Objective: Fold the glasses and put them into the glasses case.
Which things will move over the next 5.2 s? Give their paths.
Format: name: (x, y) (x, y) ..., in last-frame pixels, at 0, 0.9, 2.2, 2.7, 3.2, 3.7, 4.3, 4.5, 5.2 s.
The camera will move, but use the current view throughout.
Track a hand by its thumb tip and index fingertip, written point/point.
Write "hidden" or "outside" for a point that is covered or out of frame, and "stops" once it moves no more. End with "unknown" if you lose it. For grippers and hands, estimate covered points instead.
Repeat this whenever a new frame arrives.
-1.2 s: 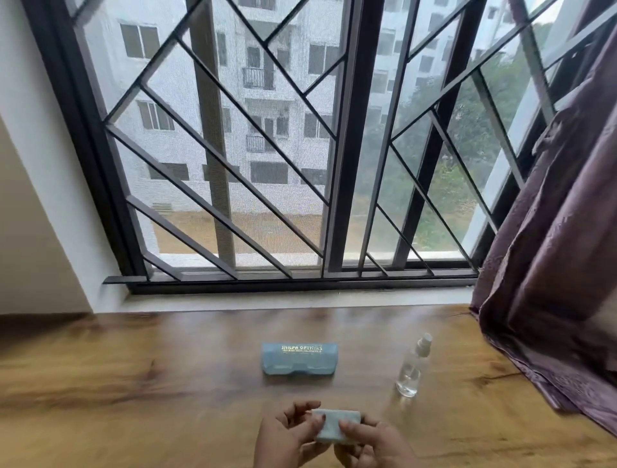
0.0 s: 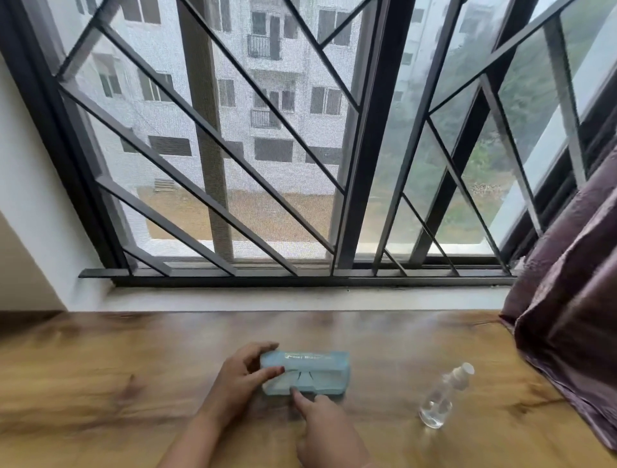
light blue glasses case: (307, 373) (293, 368) (292, 371) (300, 378) (308, 390) (307, 390) (262, 396) (206, 396) (168, 404)
left hand: (284, 372)/(281, 347) (280, 337)/(265, 330) (279, 338)/(265, 328) (284, 354)/(276, 337) (295, 385)/(290, 366) (297, 397)/(278, 356) (273, 450)/(258, 405) (232, 444)/(213, 423) (213, 433)/(185, 432)
right hand: (299, 432)/(286, 379) (291, 363)/(310, 350) (318, 354)/(345, 331) (333, 376)/(332, 359) (345, 394)/(335, 384) (339, 383)/(350, 361) (302, 368)/(303, 348) (245, 356)/(246, 335) (225, 363)/(231, 326)

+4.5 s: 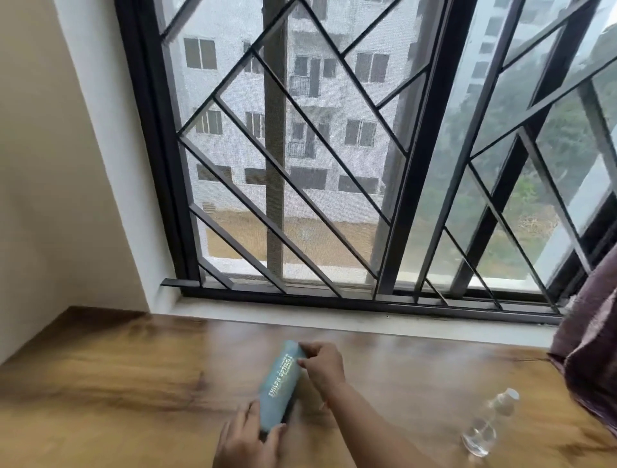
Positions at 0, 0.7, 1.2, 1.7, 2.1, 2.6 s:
light blue glasses case: (281, 385) (257, 384) (273, 381) stops
small clear spray bottle: (488, 425) (488, 425) (488, 425) (436, 394) (311, 321) (289, 318)
left hand: (290, 438)/(270, 420) (275, 426)/(246, 426) (467, 421)/(435, 367) (433, 406)/(439, 386) (306, 344)/(311, 321) (290, 334)/(298, 318)
right hand: (297, 365)/(297, 346) (281, 369)/(285, 336) (479, 397)/(531, 373) (432, 381)/(438, 376) (305, 332)/(308, 329) (290, 326)/(288, 320)

